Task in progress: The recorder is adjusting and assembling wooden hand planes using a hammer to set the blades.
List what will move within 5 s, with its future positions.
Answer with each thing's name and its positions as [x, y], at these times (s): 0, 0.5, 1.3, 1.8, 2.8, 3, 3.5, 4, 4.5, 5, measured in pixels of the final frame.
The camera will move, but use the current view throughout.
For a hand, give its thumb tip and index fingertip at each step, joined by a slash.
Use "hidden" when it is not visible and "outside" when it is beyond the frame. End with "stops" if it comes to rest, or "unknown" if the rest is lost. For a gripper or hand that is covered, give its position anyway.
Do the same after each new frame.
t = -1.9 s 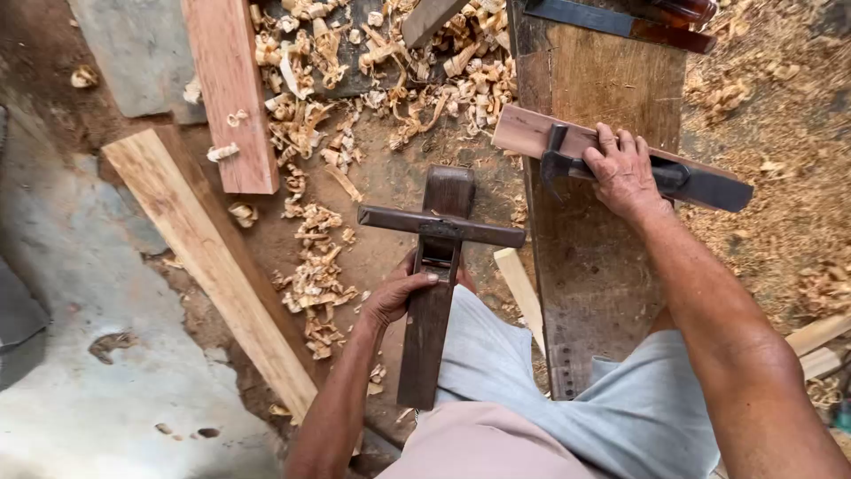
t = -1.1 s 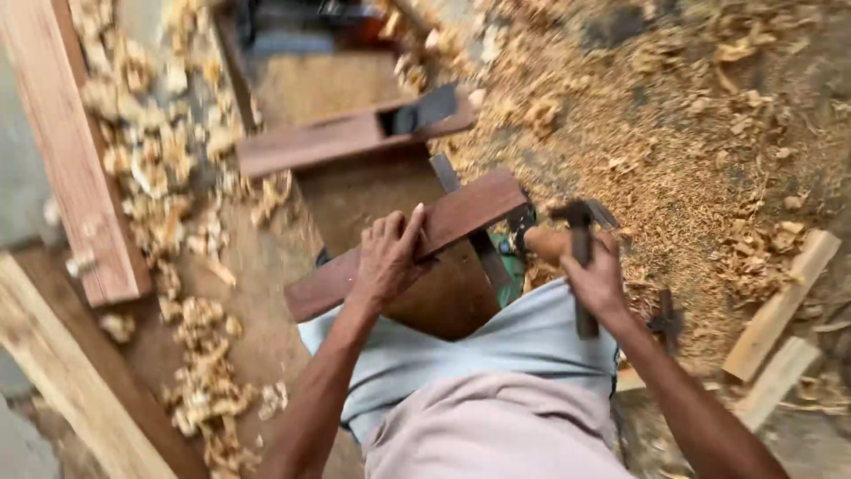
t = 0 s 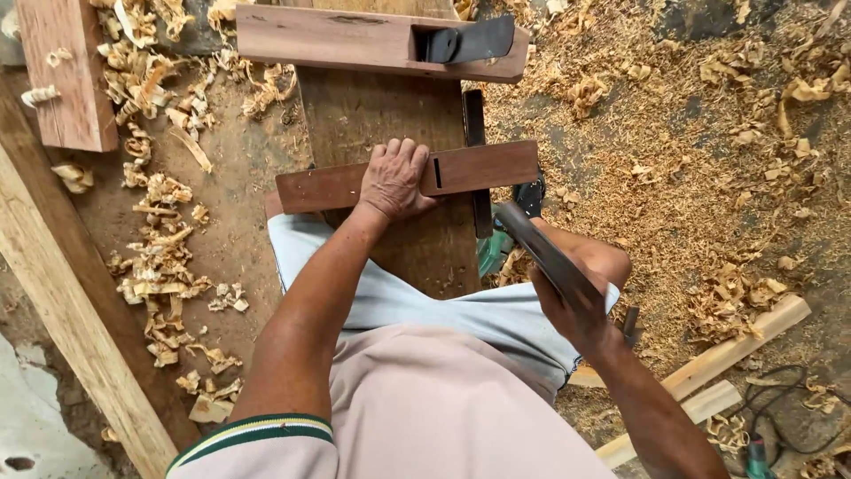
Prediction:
dark wooden crossbar handle: [477, 164] [479, 163] [480, 165] [482, 163] [481, 166] [481, 171] [484, 170] [480, 169] [476, 128] [475, 151]
claw hammer: [548, 259] [545, 242] [558, 243] [549, 149] [535, 126] [558, 105] [633, 250] [548, 238] [521, 232] [568, 155]
left hand: [435, 200]/[422, 151] [434, 200]/[423, 154] [437, 202]/[423, 156] [440, 202]/[426, 152] [436, 205]/[424, 155] [435, 207]/[425, 156] [436, 205]/[424, 156] [437, 208]/[423, 160] [432, 192]/[418, 135] [433, 205]/[419, 159]
right hand: [515, 248]/[527, 237] [535, 260]/[542, 254] [546, 267]/[550, 256] [566, 173]/[572, 159] [562, 127]/[567, 121] [562, 148]/[563, 137] [603, 279]/[606, 260] [548, 247]/[558, 254] [537, 214]/[531, 204] [575, 187]/[584, 171]

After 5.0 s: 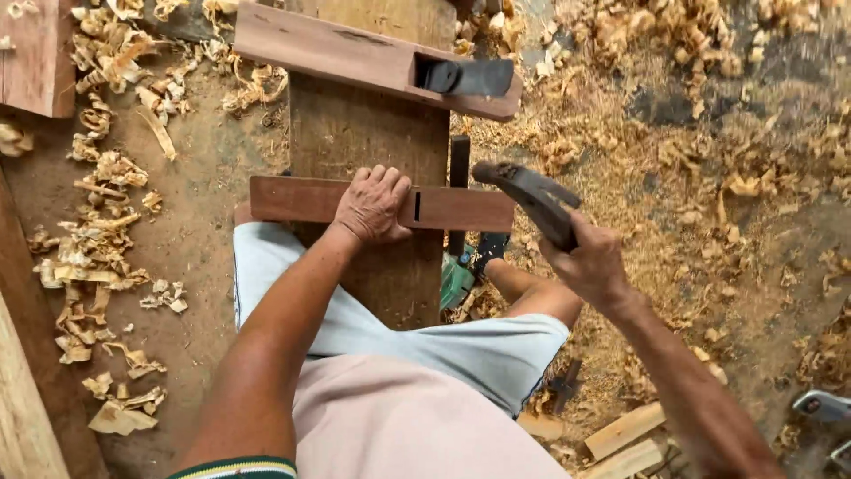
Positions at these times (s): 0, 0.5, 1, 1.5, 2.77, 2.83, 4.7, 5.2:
dark wooden hand plane body: [383, 204] [381, 199] [391, 193] [417, 276] [514, 369] [536, 372] [511, 263] [511, 263]
dark wooden crossbar handle: [457, 186] hidden hidden hidden hidden hidden [464, 339] [476, 334]
claw hammer: [543, 206] [514, 189] [545, 301] [462, 334] [361, 299] [353, 305] hidden [289, 281]
left hand: [409, 231]/[403, 185] [403, 235]/[404, 183] [412, 217]/[406, 170] [442, 222]/[474, 266] [402, 285]/[399, 267] [394, 286]/[389, 269] unknown
right hand: [544, 238]/[554, 224] [546, 185]/[547, 186] [514, 333]/[523, 333] [453, 363]/[467, 342] [509, 357]/[499, 352] [524, 364]/[512, 358] [466, 344]/[462, 345] [479, 352]/[476, 345]

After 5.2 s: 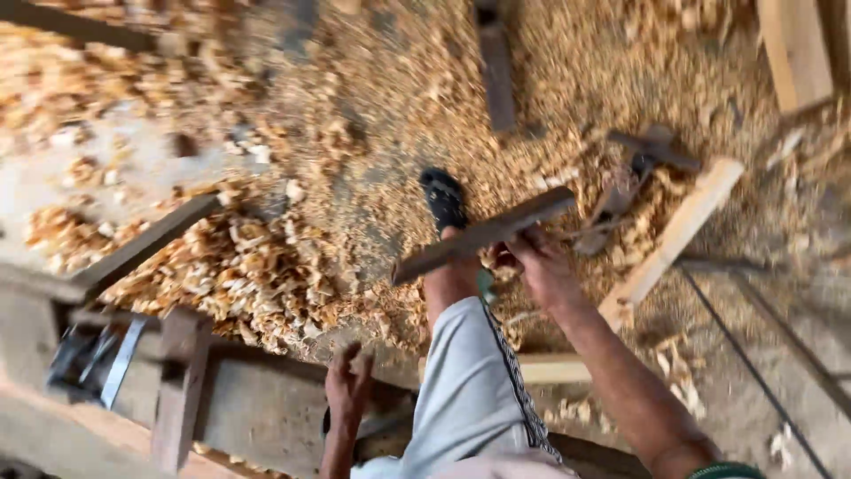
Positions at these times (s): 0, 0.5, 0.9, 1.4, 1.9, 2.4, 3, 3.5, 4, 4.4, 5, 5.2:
dark wooden crossbar handle: [484, 236] outside outside outside outside outside outside outside outside outside outside outside
claw hammer: [374, 422] [344, 426] [321, 430] [340, 413] [371, 412] outside outside outside outside outside outside outside
left hand: [368, 354]/[356, 342] outside outside outside outside outside outside outside outside outside outside outside
right hand: [510, 236]/[501, 237] outside outside outside/[338, 471] outside/[358, 477] outside outside outside outside outside outside outside

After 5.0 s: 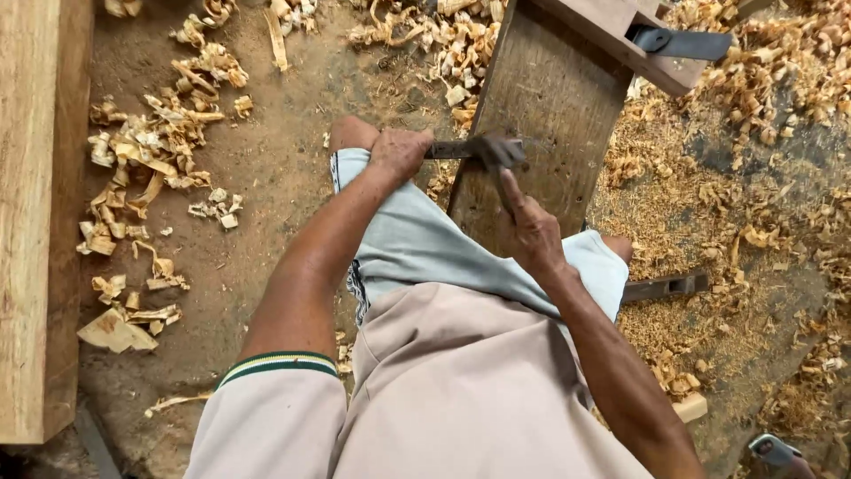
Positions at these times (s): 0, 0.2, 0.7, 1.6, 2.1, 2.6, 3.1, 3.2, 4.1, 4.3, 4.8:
dark wooden crossbar handle: [452, 149] [452, 158] [450, 156] [456, 164] [456, 162] [454, 164] [452, 162] [451, 163] [463, 177] [460, 168] [459, 169]
claw hammer: [505, 173] [520, 185] [512, 178] [563, 177] [595, 179] [541, 183] [509, 161] [502, 164] [527, 222] [512, 223] [538, 242]
left hand: [418, 150]/[420, 150] [417, 147]/[421, 149] [419, 160]/[421, 155] [423, 152]/[423, 159] [420, 151]/[421, 156] [419, 150]/[419, 156] [421, 150]/[420, 155] [418, 148]/[418, 155] [447, 166]/[435, 140] [483, 221]/[475, 221] [430, 188]/[434, 172]
right hand: [500, 220]/[503, 180] [504, 221]/[527, 189] [506, 224]/[521, 185] [526, 208]/[558, 169] [536, 220]/[586, 188] [508, 212]/[536, 181] [496, 208]/[518, 167] [495, 208]/[517, 167] [487, 245]/[493, 229] [473, 244]/[480, 231] [520, 272]/[542, 248]

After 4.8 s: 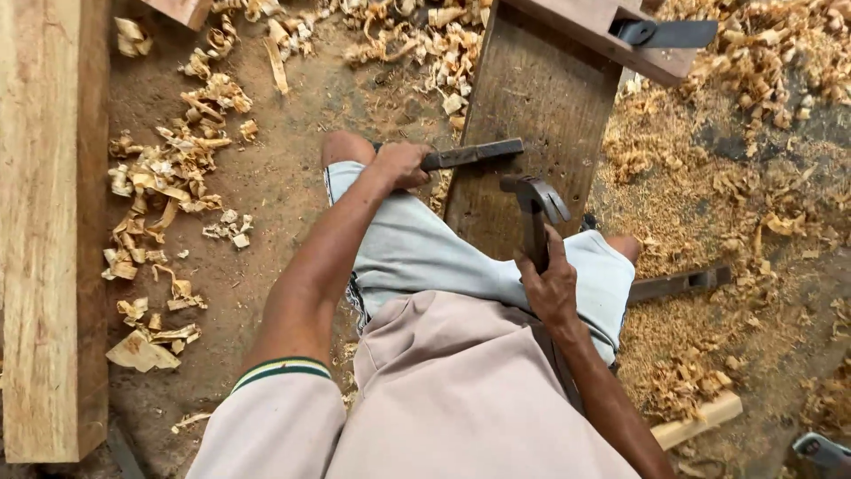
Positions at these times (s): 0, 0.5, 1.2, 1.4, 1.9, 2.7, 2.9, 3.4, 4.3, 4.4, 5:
dark wooden crossbar handle: [453, 157] [456, 165] [465, 159] [456, 162] [459, 166] [457, 164] [456, 164] [452, 162] [457, 167] [460, 161] [477, 129]
claw hammer: [536, 222] [511, 185] [545, 172] [490, 165] [477, 208] [509, 189] [552, 200] [533, 205] [510, 219] [532, 240] [544, 250]
left hand: [427, 179]/[429, 163] [425, 168]/[427, 166] [424, 165]/[425, 159] [424, 166]/[426, 160] [421, 166]/[421, 168] [421, 159]/[420, 163] [419, 158]/[418, 162] [417, 157]/[416, 163] [419, 175]/[418, 165] [435, 186]/[426, 167] [450, 168]/[437, 143]
right hand: [519, 254]/[540, 227] [501, 220]/[520, 176] [510, 210]/[545, 176] [485, 200]/[498, 159] [498, 231]/[478, 200] [498, 231]/[513, 193] [518, 229]/[550, 199] [510, 229]/[528, 207] [506, 251]/[524, 206] [525, 261]/[546, 223] [530, 257]/[531, 255]

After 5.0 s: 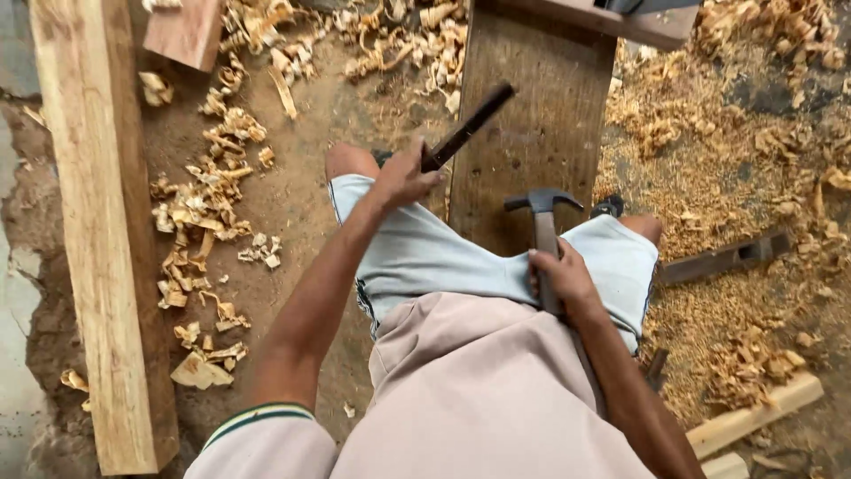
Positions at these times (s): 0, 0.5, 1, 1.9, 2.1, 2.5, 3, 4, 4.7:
dark wooden crossbar handle: [461, 134] [494, 169] [545, 223] [569, 240] [569, 240] [568, 241] [563, 235] [529, 204] [454, 137]
claw hammer: [547, 242] [590, 247] [585, 269] [600, 288] [603, 292] [599, 292] [592, 291] [695, 281] [569, 265]
left hand: [441, 176]/[426, 153] [470, 239]/[466, 181] [511, 287]/[516, 228] [527, 305]/[538, 246] [527, 305]/[536, 245] [526, 306]/[538, 246] [528, 308]/[531, 247] [511, 272]/[500, 219] [438, 171]/[439, 135]
right hand: [532, 251]/[535, 249] [551, 259]/[557, 244] [549, 259]/[561, 246] [563, 271]/[574, 275] [563, 274]/[575, 278] [562, 273]/[569, 276] [560, 270]/[567, 263] [679, 249]/[684, 238] [556, 255]/[553, 253]

